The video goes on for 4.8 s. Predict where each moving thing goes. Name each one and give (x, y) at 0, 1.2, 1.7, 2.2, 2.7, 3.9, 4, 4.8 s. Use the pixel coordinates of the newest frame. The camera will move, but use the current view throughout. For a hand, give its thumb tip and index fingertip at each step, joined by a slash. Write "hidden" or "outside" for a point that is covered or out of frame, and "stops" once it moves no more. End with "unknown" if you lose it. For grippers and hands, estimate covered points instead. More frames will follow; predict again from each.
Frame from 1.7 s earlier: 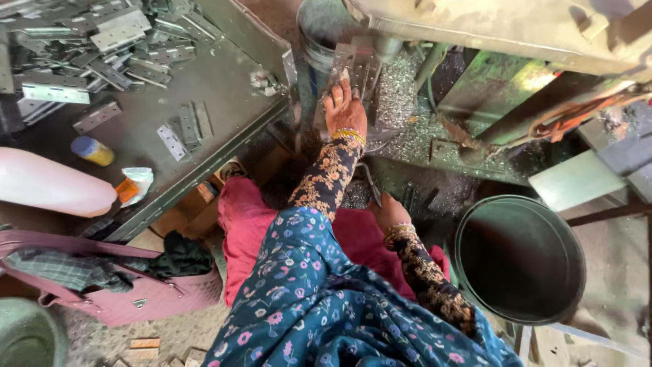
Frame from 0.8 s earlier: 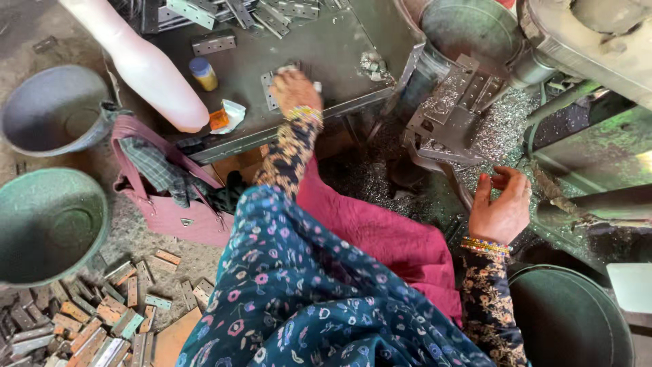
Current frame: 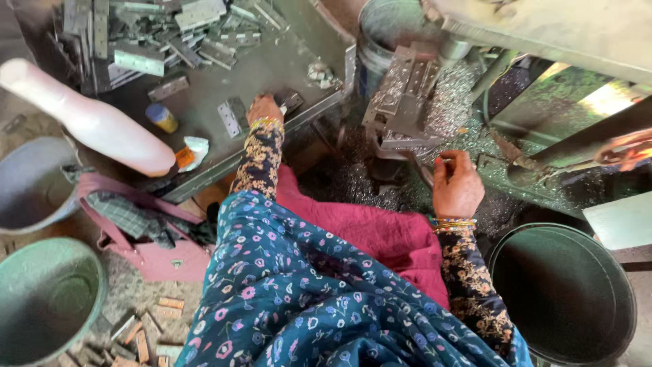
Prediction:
bent metal lever handle: (422, 171) (421, 178) (413, 186) (410, 197) (409, 195) (417, 182) (416, 186) (412, 186)
steel hinge: (288, 102) (414, 109) (411, 88) (411, 84) (414, 77) (422, 84) (414, 97) (402, 94)
left hand: (281, 102)/(270, 91) (411, 143)/(421, 125) (407, 117)/(403, 107) (411, 114)/(406, 107) (409, 107)/(407, 98) (427, 106)/(427, 98) (425, 113)/(422, 109) (406, 119)/(402, 115)
right hand: (439, 159)/(446, 157) (428, 176)/(438, 177) (405, 206)/(417, 205) (404, 212)/(417, 212) (406, 209)/(419, 213) (407, 198)/(424, 194) (407, 199)/(425, 191) (413, 203)/(425, 202)

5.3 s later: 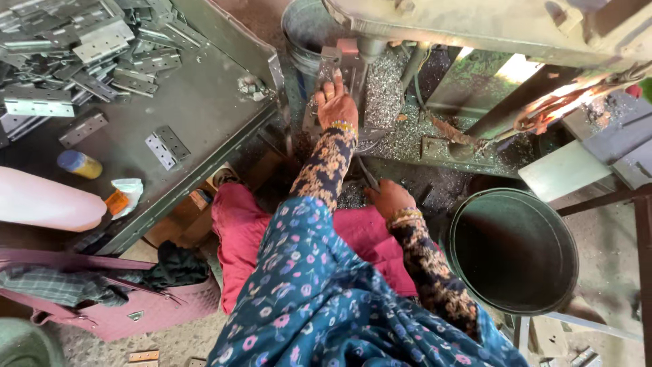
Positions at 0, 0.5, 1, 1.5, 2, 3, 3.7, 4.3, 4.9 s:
bent metal lever handle: (367, 174) (366, 179) (375, 172) (376, 164) (364, 162) (370, 174) (366, 185) (367, 173) (368, 182)
open steel hinge: (167, 147) (167, 147) (167, 147) hidden hidden (336, 88) (337, 88) (338, 85) (337, 77)
left hand: (347, 102)/(344, 99) (349, 98)/(343, 95) (310, 108)/(303, 101) (198, 140)/(164, 135) (242, 117)/(246, 110) (345, 122)/(340, 112) (348, 117)/(344, 115) (345, 110)/(344, 102) (350, 103)/(347, 96)
right hand: (365, 197)/(379, 197) (364, 200)/(377, 199) (383, 187)/(395, 177) (389, 157)/(396, 157) (373, 160)/(383, 157) (366, 194)/(379, 195) (364, 198)/(377, 197) (364, 193)/(377, 190) (365, 195)/(379, 195)

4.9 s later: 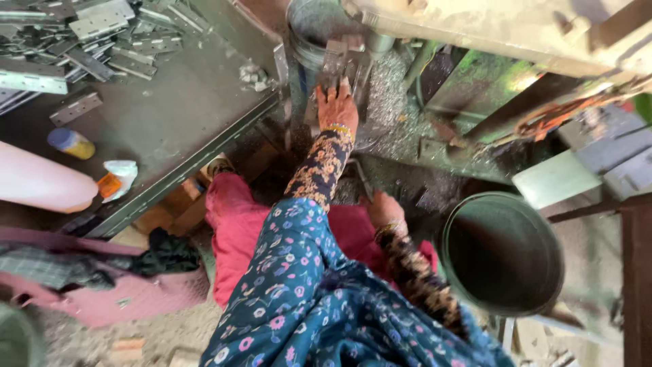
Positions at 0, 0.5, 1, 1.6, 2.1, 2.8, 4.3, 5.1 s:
bent metal lever handle: (364, 180) (363, 185) (363, 181) (366, 166) (364, 172) (362, 189) (364, 190) (391, 169)
open steel hinge: (340, 73) (338, 74) (341, 65) (345, 78) (350, 83) (336, 80) (336, 64) hidden
left hand: (351, 100)/(348, 93) (350, 98)/(346, 91) (353, 91)/(348, 87) (352, 107)/(346, 99) (367, 101)/(364, 94) (349, 114)/(344, 115) (348, 84)/(347, 75) (157, 103)/(144, 99)
right hand: (361, 193)/(375, 194) (360, 199)/(373, 199) (360, 197)/(374, 197) (368, 179)/(382, 169) (364, 178)/(373, 169) (357, 202)/(369, 196) (361, 204)/(373, 203) (429, 152)/(428, 153)

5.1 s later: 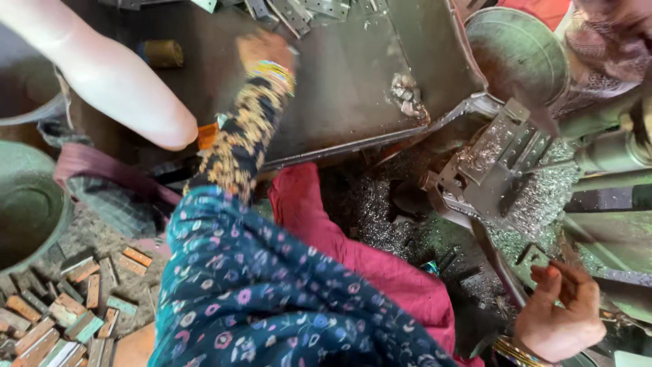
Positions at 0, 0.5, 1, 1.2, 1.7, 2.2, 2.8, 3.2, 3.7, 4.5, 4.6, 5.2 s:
bent metal lever handle: (499, 263) (499, 263) (454, 252) (453, 250) (454, 239) (438, 241) (442, 240) (438, 245) (446, 239) (451, 232) stops
steel hinge: hidden hidden (292, 92) (297, 82) (480, 153) (483, 127) (489, 120) (489, 116) (493, 112) (495, 150) (504, 134) (468, 144)
left hand: (285, 48)/(275, 36) outside (296, 94)/(278, 61) (288, 87)/(267, 70) (473, 185)/(490, 168) (478, 163)/(472, 148) (479, 151)/(478, 136) (481, 148)/(483, 134) (479, 145)/(482, 133) (474, 158)/(478, 145) (500, 158)/(498, 153) (477, 176)/(488, 153)
right hand: (556, 273)/(550, 270) (549, 274)/(552, 276) (442, 261)/(456, 257) (441, 254)/(456, 251) (439, 249)/(456, 247) (421, 252)/(436, 251) (425, 245)/(438, 255) (423, 248)/(433, 257) (429, 254)/(444, 259) (432, 240)/(450, 244) (434, 242)/(450, 245) (433, 245)/(448, 249)

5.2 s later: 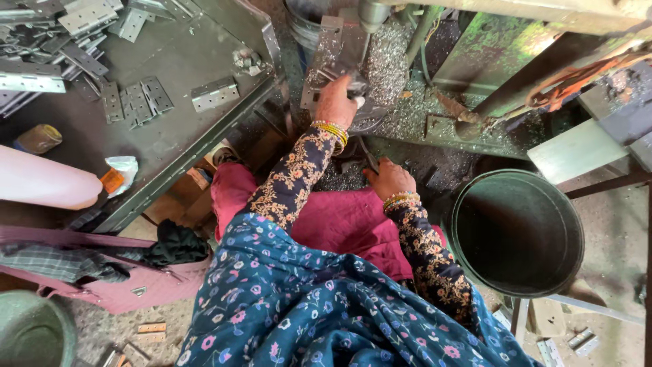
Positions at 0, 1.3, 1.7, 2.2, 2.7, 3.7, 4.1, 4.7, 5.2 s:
bent metal lever handle: (368, 155) (365, 155) (365, 172) (364, 169) (365, 164) (349, 152) (354, 157) (384, 183) (384, 183)
dark steel hinge: (215, 94) (215, 94) (215, 94) (215, 94) (215, 94) (226, 95) (224, 90) (365, 136) (384, 150)
steel hinge: (336, 79) (346, 69) (345, 65) (345, 56) (344, 49) hidden hidden hidden hidden
left hand: (360, 99)/(355, 76) (358, 104)/(346, 98) (356, 95)/(349, 93) (355, 85)/(353, 81) (354, 78)/(351, 72) (231, 99)/(214, 70) (240, 98)/(224, 87) (377, 133)/(371, 116) (374, 149)/(371, 113)
right hand: (364, 172)/(381, 169) (365, 173)/(385, 170) (369, 183)/(382, 182) (372, 184)/(386, 177) (371, 184)/(384, 182) (381, 169)/(397, 170) (377, 171)/(393, 171) (367, 167)/(380, 133) (390, 148)/(384, 135)

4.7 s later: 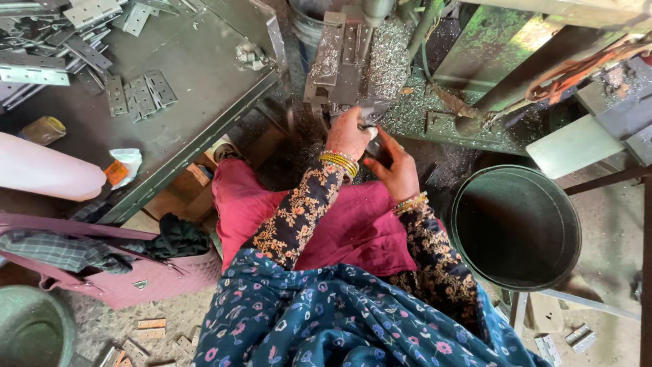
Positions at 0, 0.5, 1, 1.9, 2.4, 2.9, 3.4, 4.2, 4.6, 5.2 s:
bent metal lever handle: (377, 155) (377, 155) (372, 146) (361, 158) (363, 151) (366, 145) (369, 140) (361, 141) (359, 158) (361, 150)
dark steel hinge: (367, 131) (383, 144) (346, 79) (343, 55) (342, 47) (344, 40) (349, 53) (342, 74) (344, 60) (344, 47)
left hand: (377, 130)/(372, 113) (375, 144)/(371, 109) (354, 115)/(351, 94) (355, 80)/(351, 72) (355, 73)/(352, 67) (355, 65)/(350, 51) (361, 87)/(350, 74) (352, 98)/(346, 91) (357, 91)/(354, 87) (357, 80)/(352, 75)
right hand: (367, 163)/(381, 129) (390, 145)/(384, 132) (373, 166)/(376, 158) (371, 175)/(383, 177) (376, 175)/(390, 174) (373, 175)/(388, 173) (374, 164)/(391, 161) (367, 163)/(385, 158) (371, 170)/(386, 167) (375, 169)/(389, 172)

